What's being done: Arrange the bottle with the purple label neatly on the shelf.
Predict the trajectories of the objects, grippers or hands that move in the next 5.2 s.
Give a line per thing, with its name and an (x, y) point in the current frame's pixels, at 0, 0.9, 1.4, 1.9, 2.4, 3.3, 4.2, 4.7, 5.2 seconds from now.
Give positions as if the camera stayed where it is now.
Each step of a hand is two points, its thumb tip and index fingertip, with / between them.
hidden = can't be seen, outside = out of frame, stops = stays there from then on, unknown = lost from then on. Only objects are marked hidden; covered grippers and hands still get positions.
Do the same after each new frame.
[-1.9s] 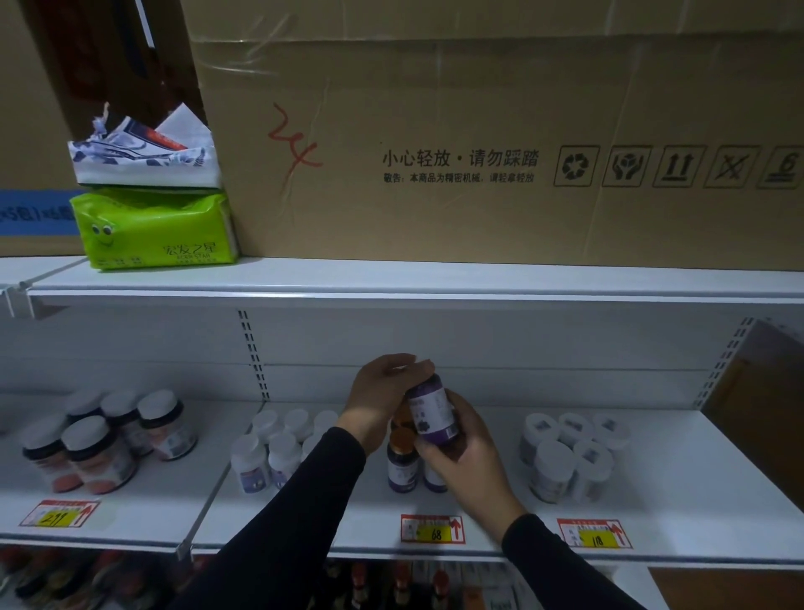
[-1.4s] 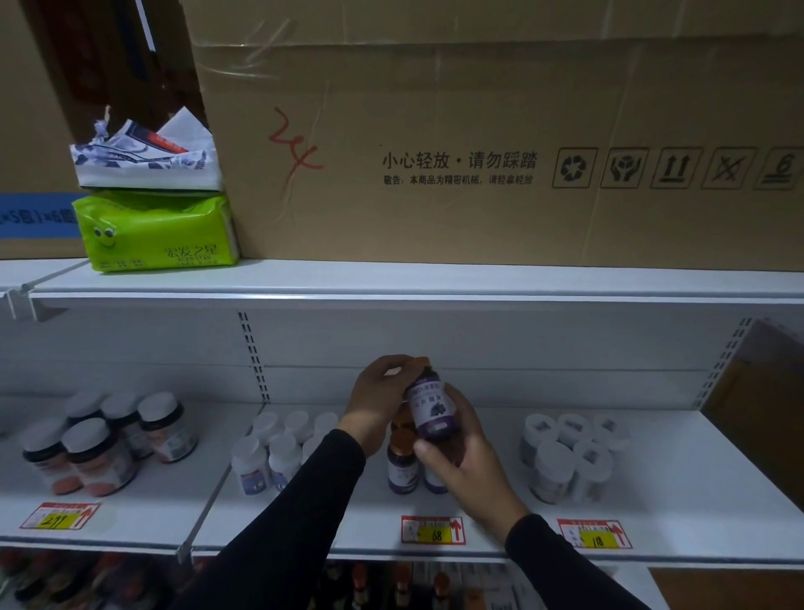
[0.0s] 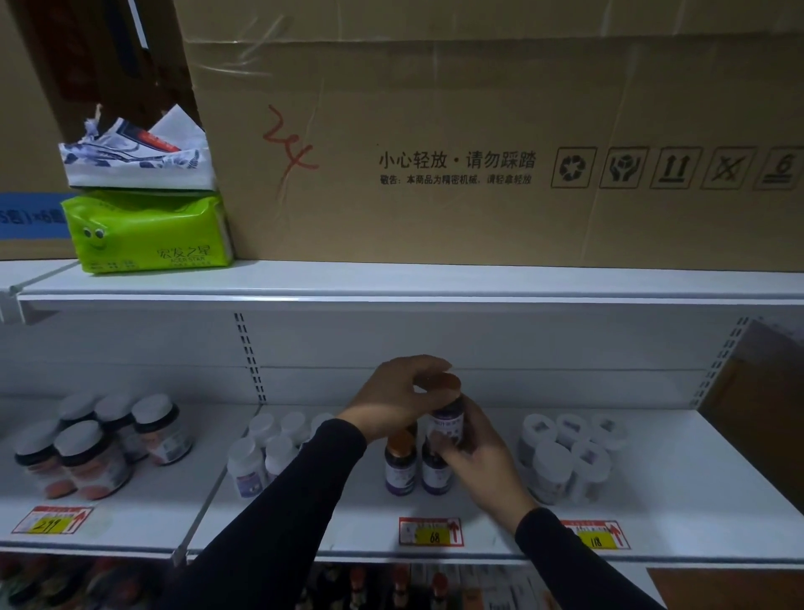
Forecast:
purple-label bottle with orange cap: hidden (463, 435) (463, 435) (466, 442) (469, 412) (441, 421) (451, 416) (450, 410) (445, 407)
left hand: (453, 386)/(451, 361) (436, 410)/(433, 405) (437, 413)/(433, 410) (473, 427)/(467, 407) (472, 382)/(470, 373) (445, 371)/(440, 366) (450, 367)/(449, 369) (446, 362)/(446, 362) (450, 361)/(440, 355)
right hand: (436, 436)/(442, 397) (461, 463)/(481, 431) (466, 491)/(488, 500) (467, 496)/(487, 498) (469, 473)/(481, 455) (450, 435)/(447, 413) (441, 442)/(450, 403) (441, 434)/(453, 400) (441, 434)/(454, 393)

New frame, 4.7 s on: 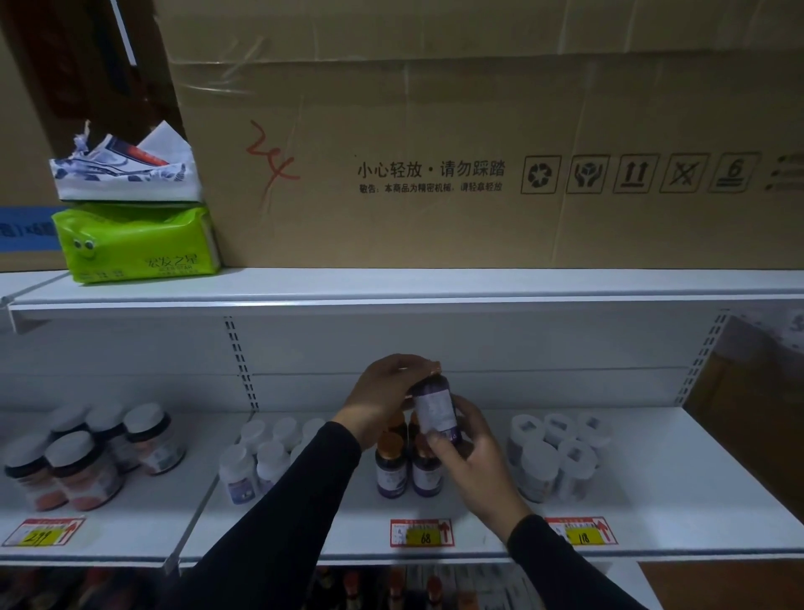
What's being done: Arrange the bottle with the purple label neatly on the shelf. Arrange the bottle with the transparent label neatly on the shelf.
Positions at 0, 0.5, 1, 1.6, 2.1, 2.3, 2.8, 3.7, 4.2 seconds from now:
purple-label bottle with orange cap: (436, 410) (431, 407) (434, 404) (441, 410) (451, 419) (457, 420) (460, 418) (455, 433) (461, 429)
left hand: (431, 364)/(432, 364) (435, 362)/(426, 357) (417, 363)/(417, 393) (447, 408)/(444, 371) (456, 414)/(457, 385) (461, 406)/(462, 380) (465, 402)/(454, 398) (457, 418)/(451, 414) (478, 424)/(477, 424)
right hand: (428, 434)/(440, 401) (428, 434)/(440, 394) (414, 442)/(440, 387) (423, 443)/(445, 395) (440, 442)/(450, 402) (448, 443)/(456, 402) (445, 478)/(472, 452) (448, 512)/(466, 502) (535, 448)/(530, 428)

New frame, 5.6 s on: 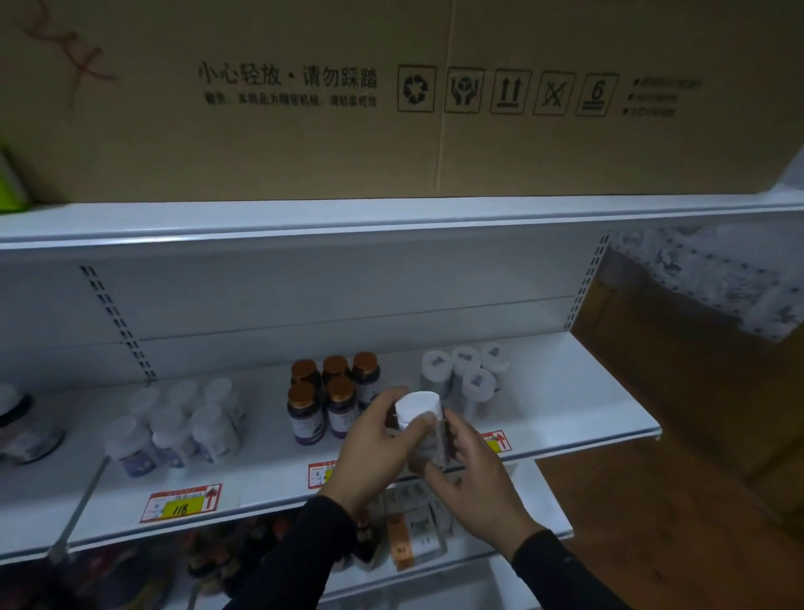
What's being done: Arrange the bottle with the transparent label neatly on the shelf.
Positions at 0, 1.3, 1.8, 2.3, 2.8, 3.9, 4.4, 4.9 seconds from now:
clear bottle with plain white cap: (423, 430) (470, 396) (472, 390) (461, 384) (471, 388) (485, 394) (495, 382) (640, 454)
left hand: (429, 413)/(420, 393) (476, 361)/(459, 350) (465, 358)/(457, 349) (458, 343)/(447, 345) (458, 352)/(455, 365) (502, 410)/(488, 364) (531, 392)/(502, 360) (675, 481)/(659, 431)
right hand: (419, 461)/(431, 402) (477, 427)/(489, 381) (480, 415)/(487, 381) (469, 418)/(478, 377) (475, 412)/(480, 364) (480, 417)/(490, 367) (543, 397)/(545, 356) (777, 538)/(802, 512)

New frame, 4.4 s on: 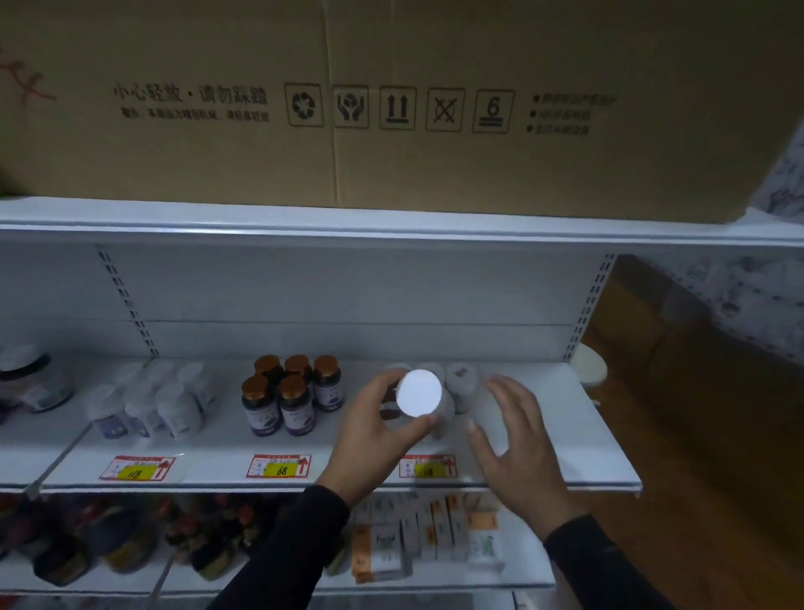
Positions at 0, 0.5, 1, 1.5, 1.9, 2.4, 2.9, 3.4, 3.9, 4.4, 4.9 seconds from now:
clear bottle with plain white cap: (422, 400) (558, 503) hidden hidden hidden hidden hidden hidden hidden hidden hidden
left hand: (439, 414)/(419, 378) (573, 538)/(573, 480) unknown
right hand: (465, 423)/(474, 380) outside/(730, 609) unknown

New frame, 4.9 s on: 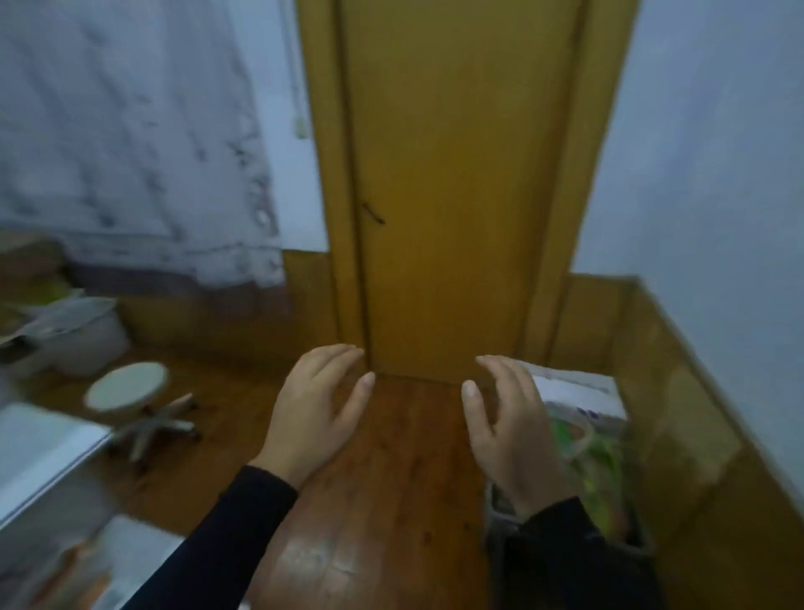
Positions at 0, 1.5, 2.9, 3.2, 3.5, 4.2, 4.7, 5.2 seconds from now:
left hand: (372, 374)/(366, 355) outside outside outside outside outside outside outside
right hand: (470, 382)/(472, 361) outside outside outside outside outside outside outside

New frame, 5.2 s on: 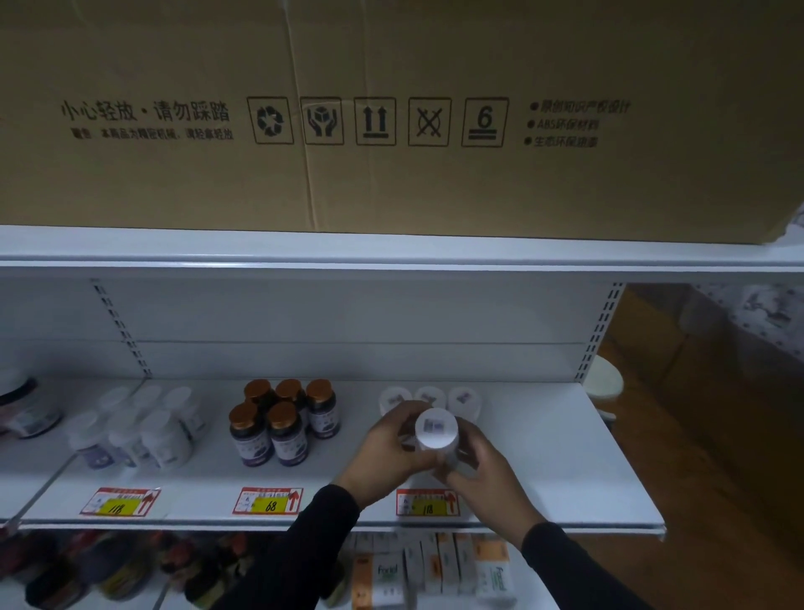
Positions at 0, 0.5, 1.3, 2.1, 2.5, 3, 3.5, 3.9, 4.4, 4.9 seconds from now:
clear bottle with QR-code cap: (436, 436) (428, 444) (430, 454) stops
clear bottle with QR-code cap: (394, 402) (394, 402) (397, 410) (387, 392) (429, 417) (437, 421) (433, 419) (435, 411) (439, 411) (440, 405)
left hand: (447, 453)/(437, 410) (441, 444)/(435, 425) (399, 412)/(372, 380) (390, 378)/(375, 362) (425, 391)/(423, 386) (424, 389)/(430, 382) (420, 385)/(418, 379) (419, 383)/(419, 375) (417, 380)/(416, 369) (426, 386)/(423, 374)
right hand: (430, 467)/(438, 421) (461, 463)/(475, 446) (464, 463)/(481, 448) (481, 438)/(487, 420) (415, 450)/(438, 400) (435, 438)/(443, 403) (426, 441)/(440, 399) (433, 430)/(442, 397) (436, 427)/(440, 394) (446, 418)/(451, 385)

